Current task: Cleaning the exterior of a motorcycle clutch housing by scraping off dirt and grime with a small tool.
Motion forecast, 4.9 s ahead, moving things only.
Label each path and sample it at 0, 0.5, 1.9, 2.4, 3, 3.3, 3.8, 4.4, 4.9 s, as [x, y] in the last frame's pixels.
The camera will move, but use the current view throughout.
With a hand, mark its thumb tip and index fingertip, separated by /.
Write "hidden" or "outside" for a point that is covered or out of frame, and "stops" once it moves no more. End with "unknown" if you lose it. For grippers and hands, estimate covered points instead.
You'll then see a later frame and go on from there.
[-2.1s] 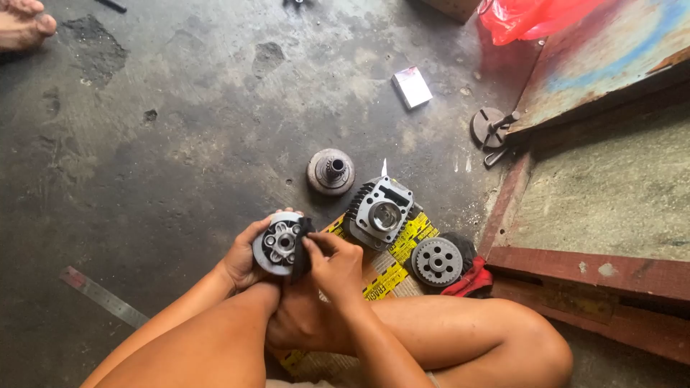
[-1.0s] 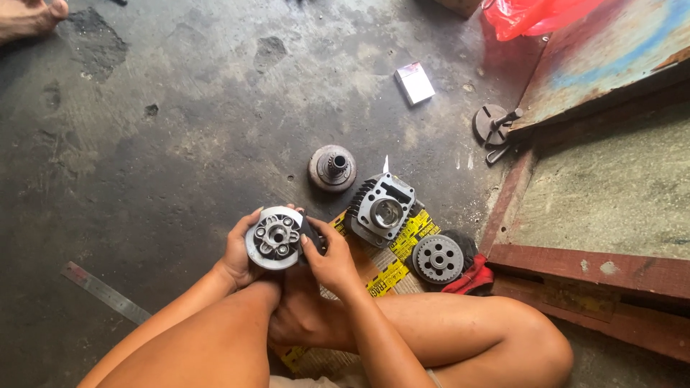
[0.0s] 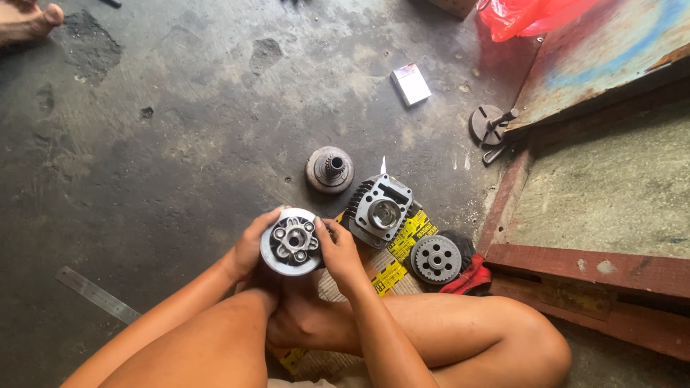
round metal clutch assembly: [292, 241] [294, 222] [292, 240] [306, 226] [294, 242] [314, 218] [304, 222] [300, 237] [297, 240]
small dark piece of sandpaper: [326, 231] [320, 228] [323, 232] [335, 224] [329, 230] [343, 223] [337, 226] hidden hidden
left hand: [275, 211]/[296, 211] [276, 211]/[293, 211] [287, 223]/[295, 212] [291, 204]/[292, 197] [299, 204]/[314, 209] [297, 200]/[295, 185] [288, 191]/[305, 186] [290, 203]/[310, 204] [293, 207]/[312, 208]
right hand: [316, 220]/[311, 226] [314, 226]/[323, 210] [316, 226]/[315, 217] [345, 222]/[326, 218] [321, 225]/[310, 218] [348, 218]/[330, 206] [336, 218]/[325, 213] [340, 214]/[311, 228] [328, 219]/[312, 220]

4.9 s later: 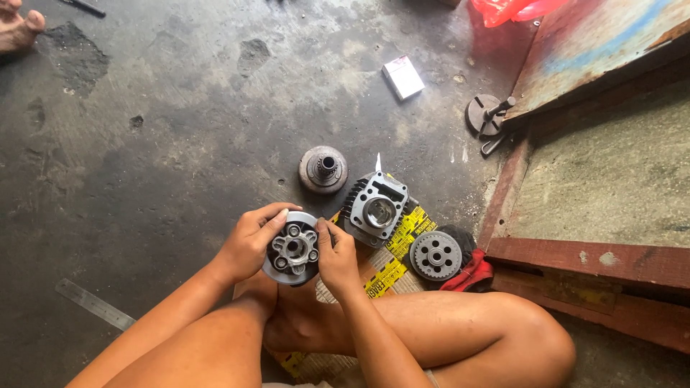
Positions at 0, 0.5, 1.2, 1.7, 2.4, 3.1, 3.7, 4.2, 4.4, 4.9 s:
round metal clutch assembly: [292, 247] [288, 249] [288, 247] [289, 248] [286, 247] [285, 247] [288, 238] [300, 225] stops
small dark piece of sandpaper: hidden hidden [328, 236] [320, 225] [325, 229] [314, 233] [318, 229] [333, 230] [332, 231] [336, 221]
left hand: [285, 214]/[305, 213] [277, 214]/[298, 213] [272, 211]/[296, 211] [276, 214]/[300, 213] [274, 214]/[296, 212] [271, 213]/[293, 211] [278, 205]/[287, 198] [296, 224]/[290, 190] stops
right hand: [323, 223]/[307, 225] [314, 228]/[298, 224] [336, 222]/[307, 213] [332, 242]/[338, 195] [339, 225]/[340, 204] [308, 241]/[308, 216] [321, 230]/[313, 213] [331, 223]/[331, 204] [339, 218]/[336, 207] [339, 216]/[323, 213]

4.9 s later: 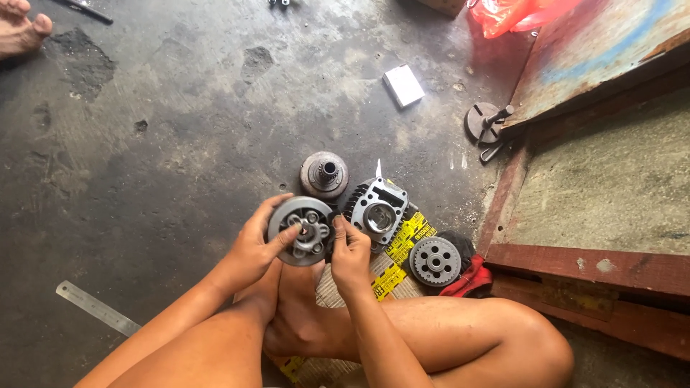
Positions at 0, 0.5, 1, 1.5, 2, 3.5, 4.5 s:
round metal clutch assembly: [302, 231] [298, 233] [290, 223] [291, 220] [288, 222] stops
small dark piece of sandpaper: [335, 224] [340, 216] [306, 225] [310, 229] [303, 231] [344, 218] [328, 216]
left hand: [296, 230]/[291, 196] [289, 218]/[289, 206] [291, 216]/[277, 200] [284, 217]/[282, 199] [281, 207]/[279, 195] [253, 202]/[267, 198] [264, 206]/[274, 199]
right hand: [338, 220]/[323, 217] [347, 218]/[333, 224] [293, 239]/[300, 233] [283, 249]/[302, 227] [278, 248]/[294, 233] [337, 224]/[341, 214] [323, 223]/[330, 221]

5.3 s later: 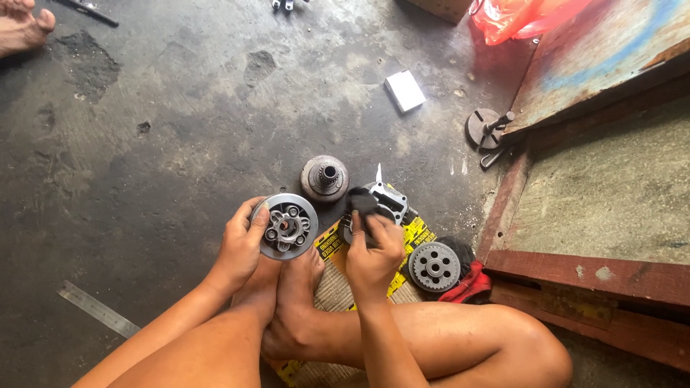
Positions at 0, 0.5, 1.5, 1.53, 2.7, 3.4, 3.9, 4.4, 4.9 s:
small dark piece of sandpaper: [364, 206] [353, 220] [306, 224] [306, 226] [309, 225] [364, 212] [325, 222] [302, 230] [300, 225]
left hand: [266, 208]/[272, 201] [267, 206]/[272, 200] [280, 211]/[276, 197] [281, 212]/[276, 197] [277, 215]/[275, 203] [263, 208]/[276, 204] [263, 208]/[268, 200] [274, 216]/[271, 198] [273, 214]/[269, 198]
right hand: [354, 215]/[356, 218] [368, 210]/[362, 218] [269, 257]/[297, 250] [269, 256]/[297, 250] [276, 257]/[298, 253] [364, 216]/[358, 223] [317, 232]/[318, 242] [276, 261]/[293, 227] [272, 255]/[292, 222]

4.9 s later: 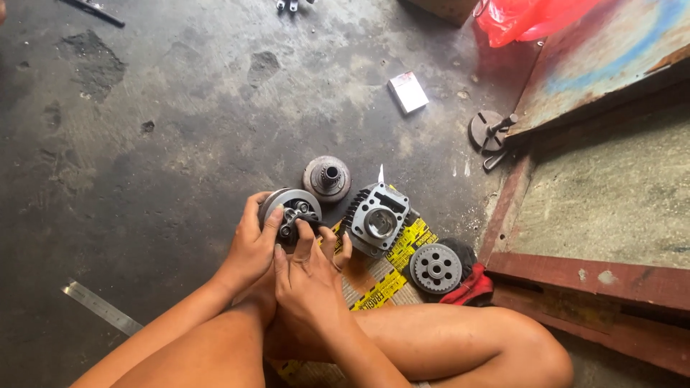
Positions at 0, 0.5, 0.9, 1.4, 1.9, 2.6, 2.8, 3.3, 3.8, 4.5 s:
round metal clutch assembly: [291, 218] [295, 215] [298, 213] [306, 201] [306, 205] [306, 211] [304, 215] [300, 212] [300, 219] [294, 225]
small dark piece of sandpaper: [305, 224] [308, 222] [310, 217] [313, 203] [312, 210] [311, 219] [316, 217] [311, 216] [310, 223] [331, 227]
left hand: [278, 213]/[274, 198] [280, 211]/[279, 195] [282, 207]/[282, 193] [286, 197]/[287, 184] [288, 201]/[289, 188] [281, 204]/[286, 194] [286, 208]/[287, 199] [278, 204]/[280, 193] [280, 209]/[283, 198] [270, 207]/[281, 197]
right hand: [278, 253]/[297, 221] [277, 251]/[301, 215] [281, 248]/[305, 212] [282, 236]/[308, 199] [279, 229]/[305, 204] [281, 252]/[304, 211] [280, 244]/[306, 211] [275, 249]/[301, 214] [273, 257]/[278, 235] [335, 239]/[347, 211]

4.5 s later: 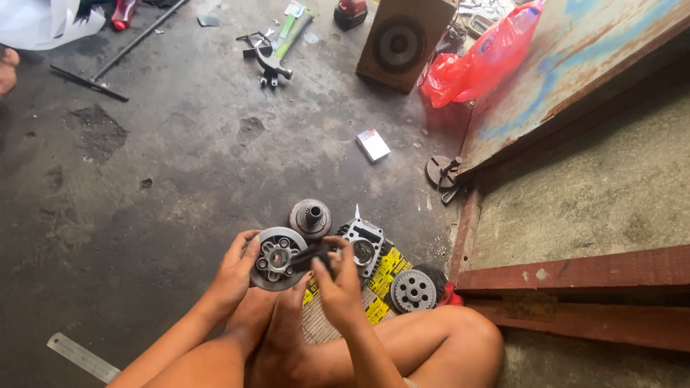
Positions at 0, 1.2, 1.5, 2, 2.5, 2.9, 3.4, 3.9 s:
round metal clutch assembly: [278, 259] [287, 261] [294, 269] [311, 269] [400, 259] [347, 263] [281, 237] [284, 235]
small dark piece of sandpaper: [310, 255] [328, 263] [328, 272] [324, 310] hidden hidden hidden hidden
left hand: [256, 243]/[266, 235] [269, 249]/[277, 238] [276, 254]/[287, 243] [286, 265]/[293, 245] [268, 260]/[268, 268] [275, 266]/[275, 265] [256, 265]/[262, 257] [258, 266]/[262, 258]
right hand: [315, 265]/[324, 240] [333, 269]/[328, 255] [320, 269]/[316, 259] [323, 266]/[324, 258] [412, 261]/[411, 258] [344, 257]/[358, 255] [276, 240]/[301, 231] [279, 237]/[303, 229]

